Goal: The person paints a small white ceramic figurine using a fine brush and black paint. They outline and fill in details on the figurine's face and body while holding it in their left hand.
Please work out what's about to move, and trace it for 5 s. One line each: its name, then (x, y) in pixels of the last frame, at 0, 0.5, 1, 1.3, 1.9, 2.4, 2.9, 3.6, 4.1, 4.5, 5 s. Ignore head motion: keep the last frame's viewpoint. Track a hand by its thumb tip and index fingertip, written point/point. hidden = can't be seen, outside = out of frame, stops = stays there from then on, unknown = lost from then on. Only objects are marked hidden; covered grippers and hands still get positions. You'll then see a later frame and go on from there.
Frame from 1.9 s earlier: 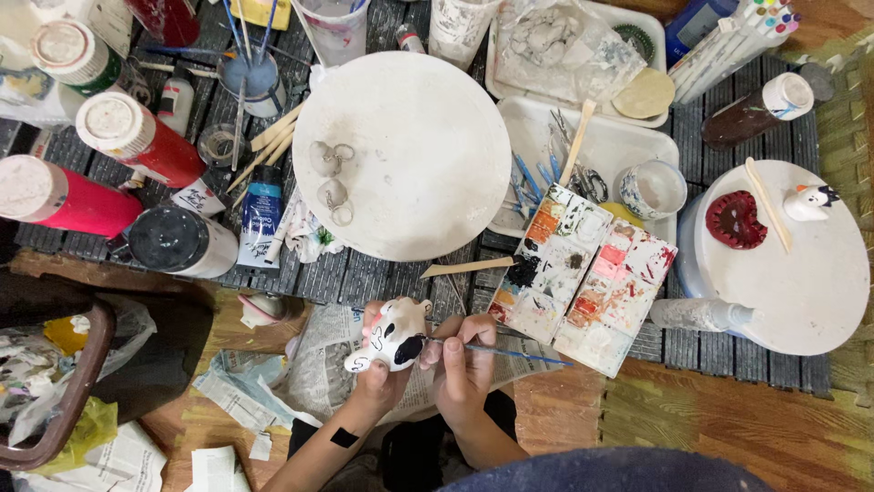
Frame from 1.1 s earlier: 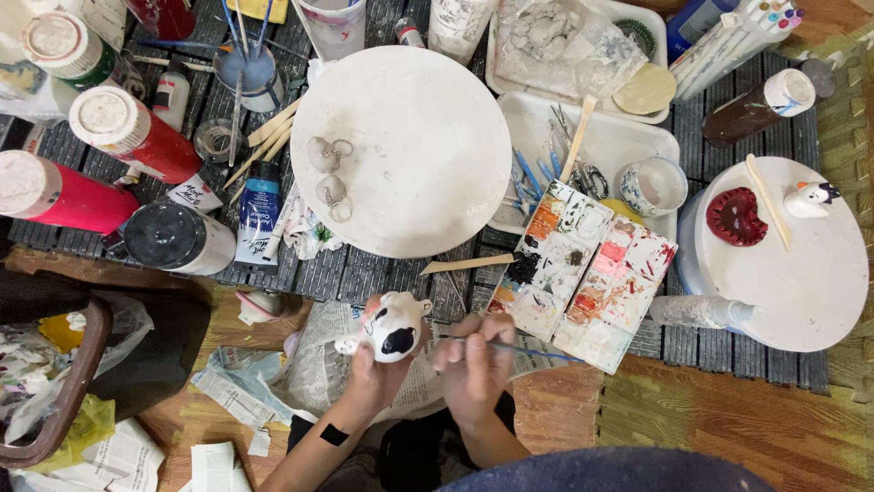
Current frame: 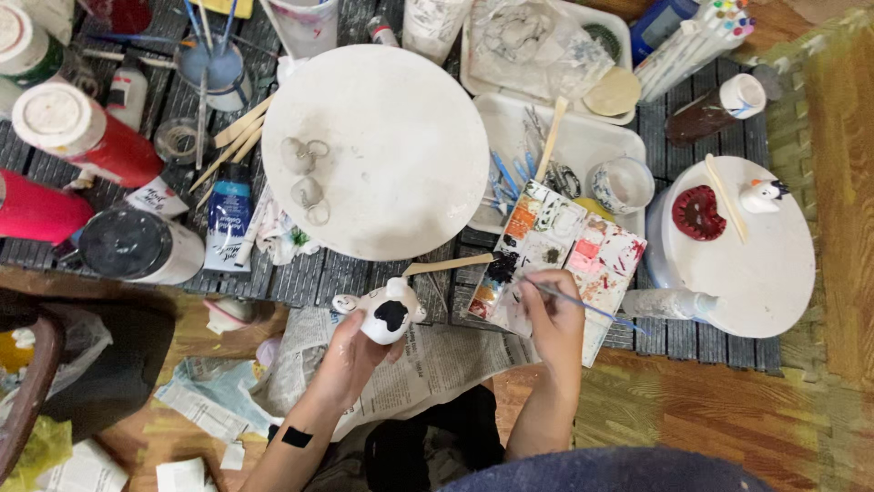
white ceramic figurine with black patch: (386, 312) (405, 332) stops
fine blue paintbrush: (580, 303) (511, 298) stops
left hand: (356, 305)/(405, 310) (376, 318)/(417, 326) stops
right hand: (524, 286)/(529, 280) (458, 316)/(459, 318) (452, 320)/(450, 324) (454, 318)/(449, 321) (452, 320)/(446, 320) (451, 320)/(445, 321) (457, 315)/(451, 319) (451, 320)/(448, 324) (453, 318)/(450, 323) (459, 310)/(455, 316) (453, 316)/(448, 321)

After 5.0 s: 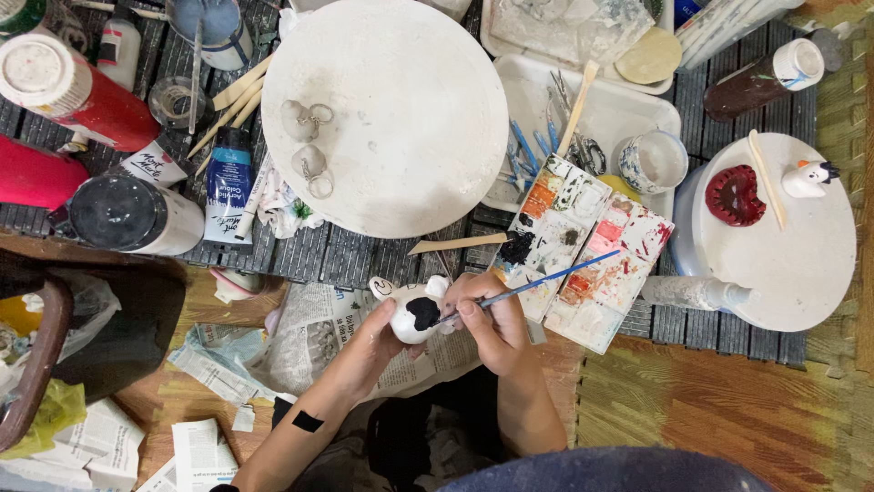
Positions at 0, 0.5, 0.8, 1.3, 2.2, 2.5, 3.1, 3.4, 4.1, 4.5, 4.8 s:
fine blue paintbrush: (529, 286) (527, 287) (526, 287) (533, 284) (534, 281) (537, 272) (517, 331) (524, 327) (525, 323) (524, 322) (521, 350)
left hand: (387, 296)/(429, 302) (385, 296)/(426, 299) (385, 297)/(425, 299) (386, 299)/(425, 301) (387, 299)/(427, 311) (388, 300)/(426, 309) (408, 342)/(415, 287) (406, 347)/(414, 286) stops
right hand: (466, 302)/(460, 307) (464, 302)/(457, 307) (465, 302)/(457, 306) (471, 299)/(461, 301) (472, 290)/(466, 294) (491, 279)/(486, 285) (484, 329)/(489, 323) (479, 322)/(488, 320) (473, 315)/(485, 313) (479, 317)/(490, 314) (473, 332)/(482, 331)

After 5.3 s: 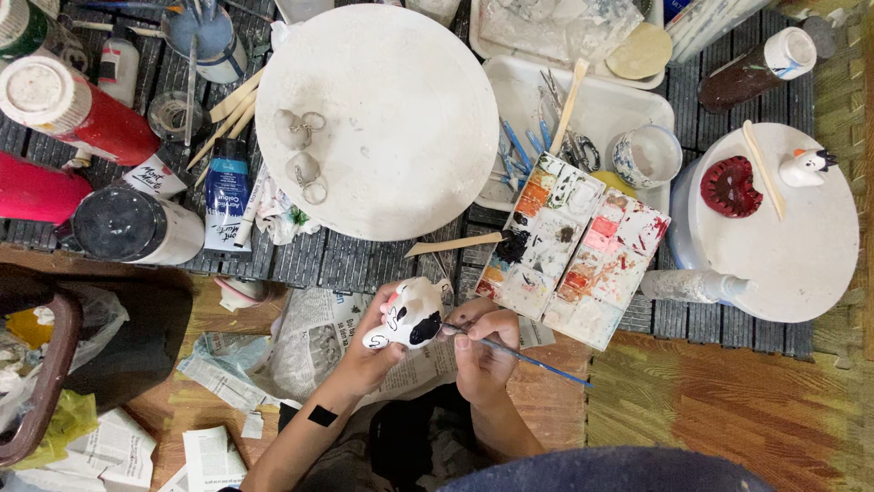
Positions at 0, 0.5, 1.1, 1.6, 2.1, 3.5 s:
white ceramic figurine with black patch: (412, 312) (414, 312) (414, 313) (412, 312) (395, 299) (399, 293)
fine blue paintbrush: (515, 353) (516, 350) (516, 347) (520, 349) (541, 320) (498, 347)
left hand: (402, 351)/(409, 289) (402, 351)/(411, 288) (403, 353)/(411, 289) (397, 351)/(411, 287) (360, 323)/(407, 289) (387, 320)/(386, 273)
right hand: (459, 335)/(475, 331) (460, 329)/(475, 327) (465, 329)/(480, 326) (464, 332)/(478, 329) (506, 301)/(513, 303) (437, 327)/(451, 320)

